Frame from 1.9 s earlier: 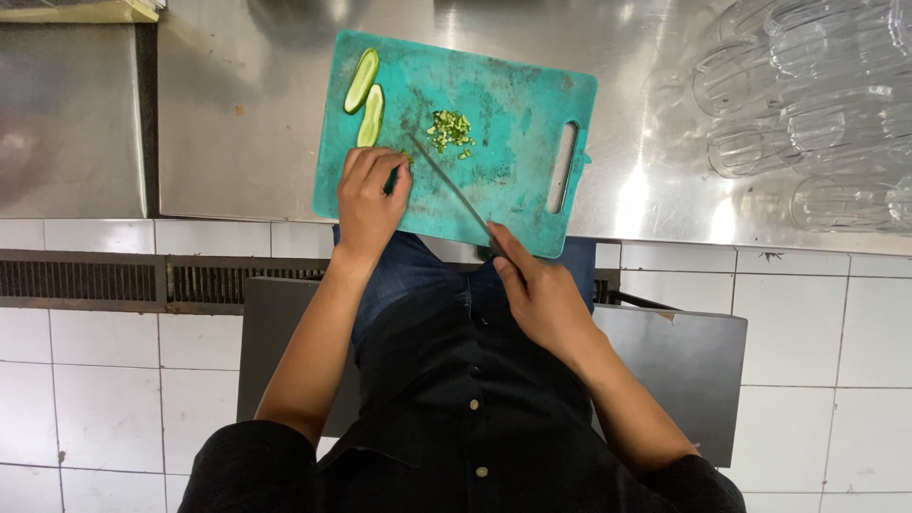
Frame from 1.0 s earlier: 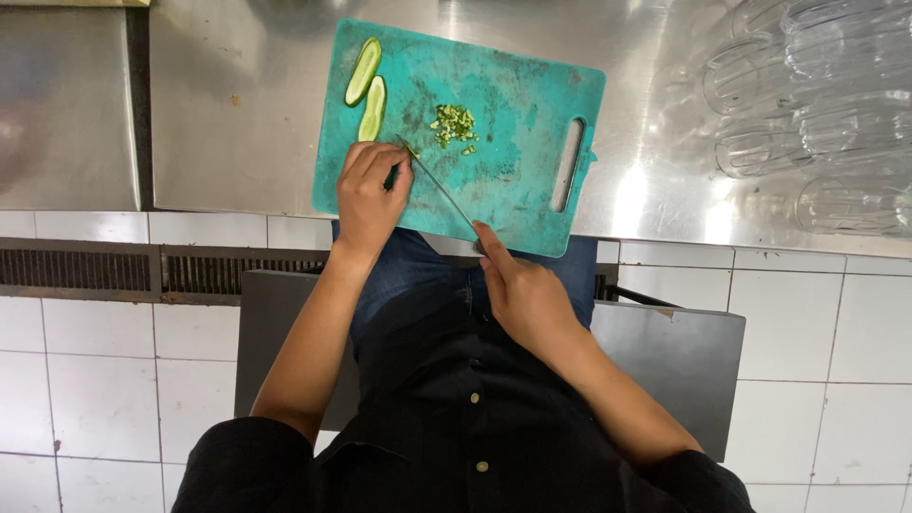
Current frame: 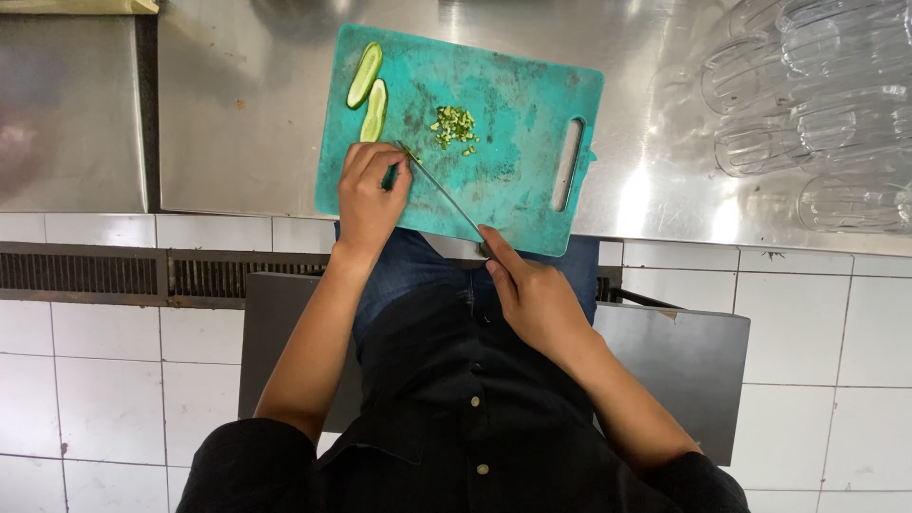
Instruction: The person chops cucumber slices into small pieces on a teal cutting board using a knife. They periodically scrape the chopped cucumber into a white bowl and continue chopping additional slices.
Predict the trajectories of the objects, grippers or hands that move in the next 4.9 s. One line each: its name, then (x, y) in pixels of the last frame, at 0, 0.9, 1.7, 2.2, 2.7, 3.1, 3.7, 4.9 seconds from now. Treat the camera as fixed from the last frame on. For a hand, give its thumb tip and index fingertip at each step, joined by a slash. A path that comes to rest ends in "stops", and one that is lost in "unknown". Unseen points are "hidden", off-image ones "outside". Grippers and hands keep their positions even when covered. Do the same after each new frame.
kitchen knife with wooden handle: (463, 215) (465, 215) (462, 215) (503, 205) (534, 209) (554, 212) (530, 212) (520, 204)
left hand: (402, 155)/(404, 159) (399, 157)/(399, 159) (397, 154)/(397, 163) (422, 149)/(435, 138) (442, 169)/(479, 135) (435, 141)/(438, 115) (432, 135)/(429, 122) (387, 147)/(423, 109)
right hand: (493, 270)/(482, 229) (497, 273)/(487, 232) (490, 269)/(479, 226) (520, 261)/(532, 231) (565, 270)/(582, 246) (585, 268)/(588, 260) (561, 264)/(554, 261) (554, 264)/(541, 264)

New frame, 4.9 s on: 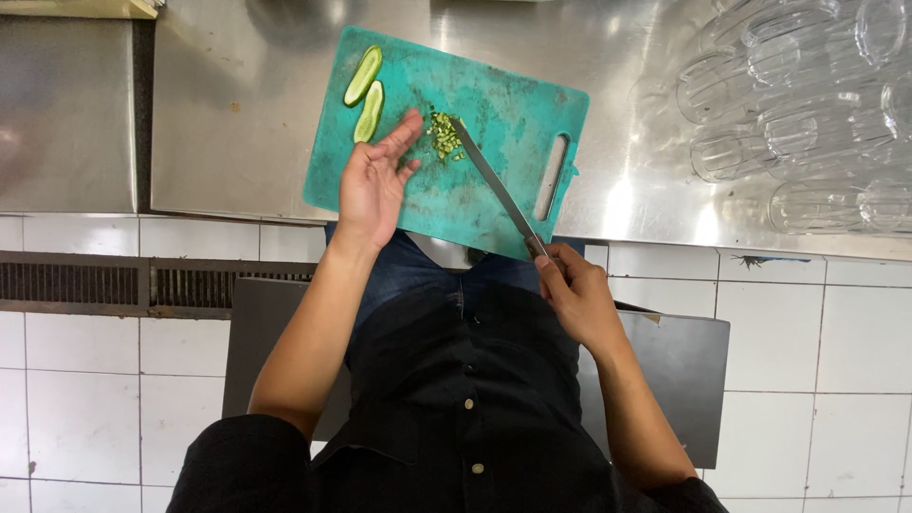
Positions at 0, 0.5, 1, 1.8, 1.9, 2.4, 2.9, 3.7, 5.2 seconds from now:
kitchen knife with wooden handle: (510, 205) (503, 229) (501, 199) (479, 195) (487, 189) (494, 179) (477, 179) (514, 70) outside
pile of diced cucumber: (445, 135) (445, 135) (443, 136) (451, 130) (442, 136) (449, 135) (447, 134) (469, 1) hidden
left hand: (383, 150)/(417, 115) (405, 157)/(405, 116) (419, 160)/(408, 115) (408, 153)/(397, 114) (417, 152)/(408, 110) (456, 164)/(436, 109) (447, 142)/(444, 115) (468, 23)/outside outside
right hand: (543, 262)/(531, 263) (536, 272)/(534, 266) (534, 252)/(527, 242) (512, 248)/(503, 239) (518, 243)/(512, 232) (524, 232)/(519, 204) (508, 229)/(500, 198) (546, 117)/(541, 81) (592, 59)/(588, 38)

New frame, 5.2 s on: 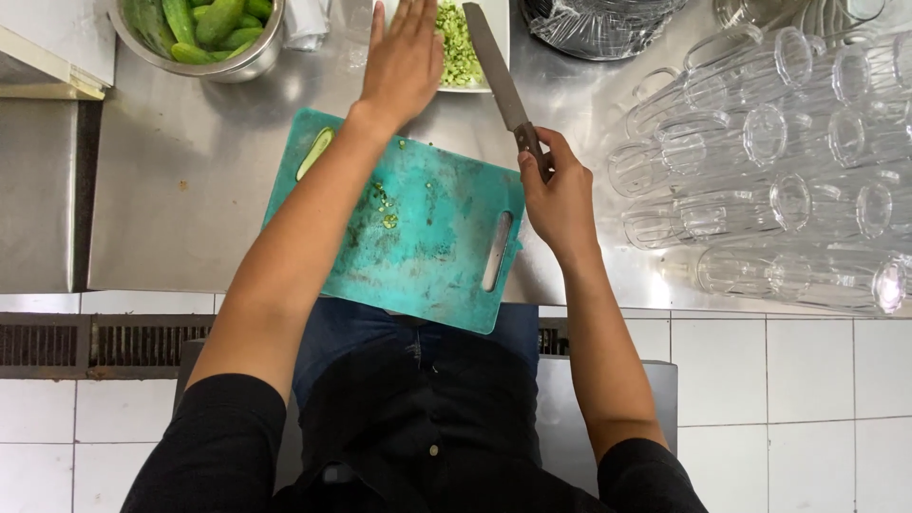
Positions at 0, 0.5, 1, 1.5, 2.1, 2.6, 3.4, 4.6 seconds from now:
kitchen knife with wooden handle: (509, 97) (495, 108) (494, 195) (476, 238) (480, 237) (460, 239) (461, 228) (483, 224)
left hand: (443, 34)/outside (415, 55)/(436, 30) (409, 98)/(413, 78) (408, 150)/(405, 152) (419, 127)/(414, 140) (432, 125)/(432, 141) (441, 156)/(426, 138) (420, 83)/(420, 72)
right hand: (527, 156)/(524, 136) (514, 179)/(523, 142) (510, 261)/(527, 230) (500, 297)/(510, 270) (503, 297)/(515, 271) (486, 294)/(496, 264) (489, 282)/(497, 255) (502, 283)/(512, 258)

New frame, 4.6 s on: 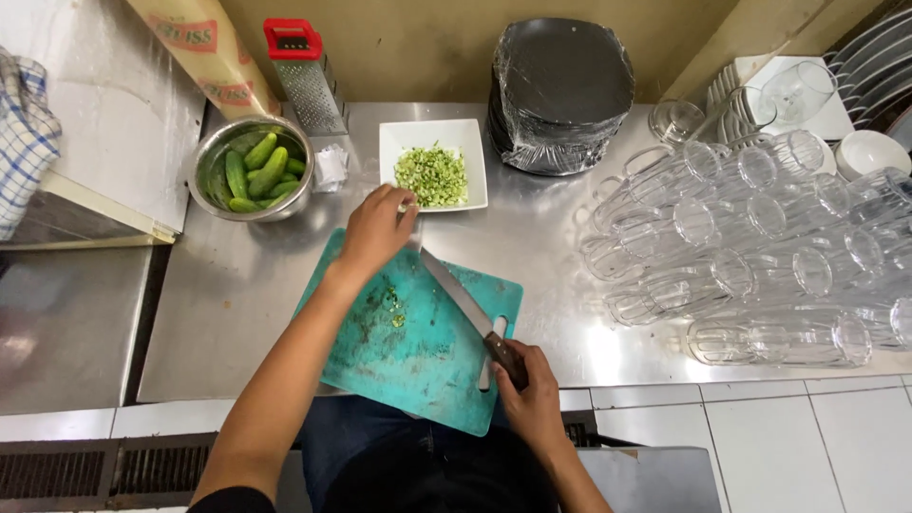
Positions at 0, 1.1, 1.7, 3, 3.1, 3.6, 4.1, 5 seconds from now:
kitchen knife with wooden handle: (475, 315) (449, 342) (446, 334) (454, 331) (454, 331) (432, 346) (433, 336) (469, 190)
small bunch of cucumber bits: (395, 311) (395, 311) (394, 303) (391, 310) (391, 309) (395, 310) (397, 298) (439, 148)
left hand: (414, 208)/(414, 200) (396, 316)/(383, 290) (392, 315)/(387, 295) (397, 319)/(391, 301) (396, 316)/(391, 299) (395, 309)/(395, 298) (393, 297)/(397, 288) (422, 154)/(425, 150)
right hand: (497, 366)/(504, 342) (473, 381)/(474, 361) (477, 378)/(477, 363) (489, 378)/(489, 360) (488, 380)/(488, 360) (463, 390)/(463, 372) (464, 380)/(463, 362) (491, 237)/(495, 218)

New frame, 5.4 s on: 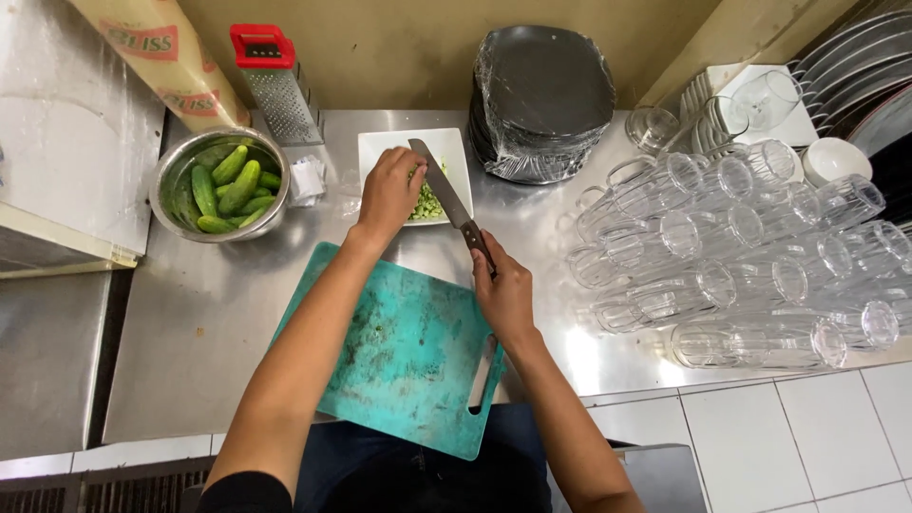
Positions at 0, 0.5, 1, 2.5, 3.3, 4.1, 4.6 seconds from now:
kitchen knife with wooden handle: (453, 207) (453, 209) (464, 212) (424, 342) (429, 336) (432, 336) (438, 337)
left hand: (423, 169)/(423, 165) (421, 177)/(420, 175) (394, 184)/(402, 158) (359, 332)/(343, 320) (371, 325)/(380, 308) (376, 320)/(381, 324) (372, 278)/(376, 277)
right hand: (478, 254)/(482, 234) (476, 254)/(481, 235) (487, 260)/(491, 242) (458, 398)/(452, 384) (461, 388)/(456, 372) (461, 388)/(456, 373) (467, 390)/(462, 379)

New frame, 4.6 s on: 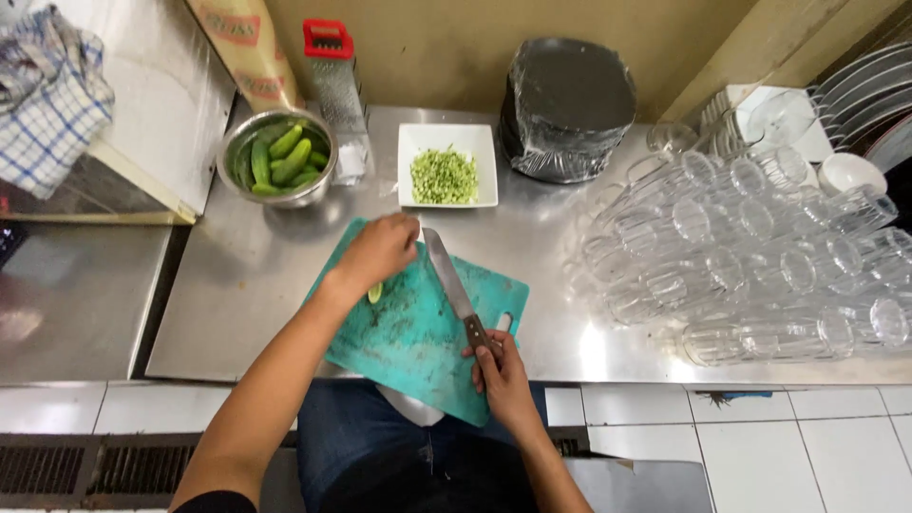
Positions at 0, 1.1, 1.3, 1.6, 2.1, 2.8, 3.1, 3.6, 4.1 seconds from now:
kitchen knife with wooden handle: (459, 298) (471, 288) (467, 293) (468, 301) (470, 300) (472, 303) (474, 299) (481, 301) (448, 309)
pale cucumber half slice: (375, 289) (375, 289) (375, 289) (375, 289) (375, 289) (375, 289) (375, 289) (375, 289) (347, 284)
left hand: (403, 244)/(406, 244) (413, 213)/(405, 212) (394, 213)/(395, 209) (399, 221)/(396, 217) (408, 210)/(403, 212) (414, 221)/(410, 224) (423, 199)/(420, 199) (412, 181)/(417, 172) (384, 286)/(364, 278)
right hand: (482, 347)/(478, 339) (492, 340)/(490, 333) (490, 344)/(486, 332) (488, 352)/(485, 340) (488, 349)/(485, 337) (491, 353)/(486, 340) (493, 349)/(488, 338) (499, 350)/(498, 338) (469, 354)/(459, 340)

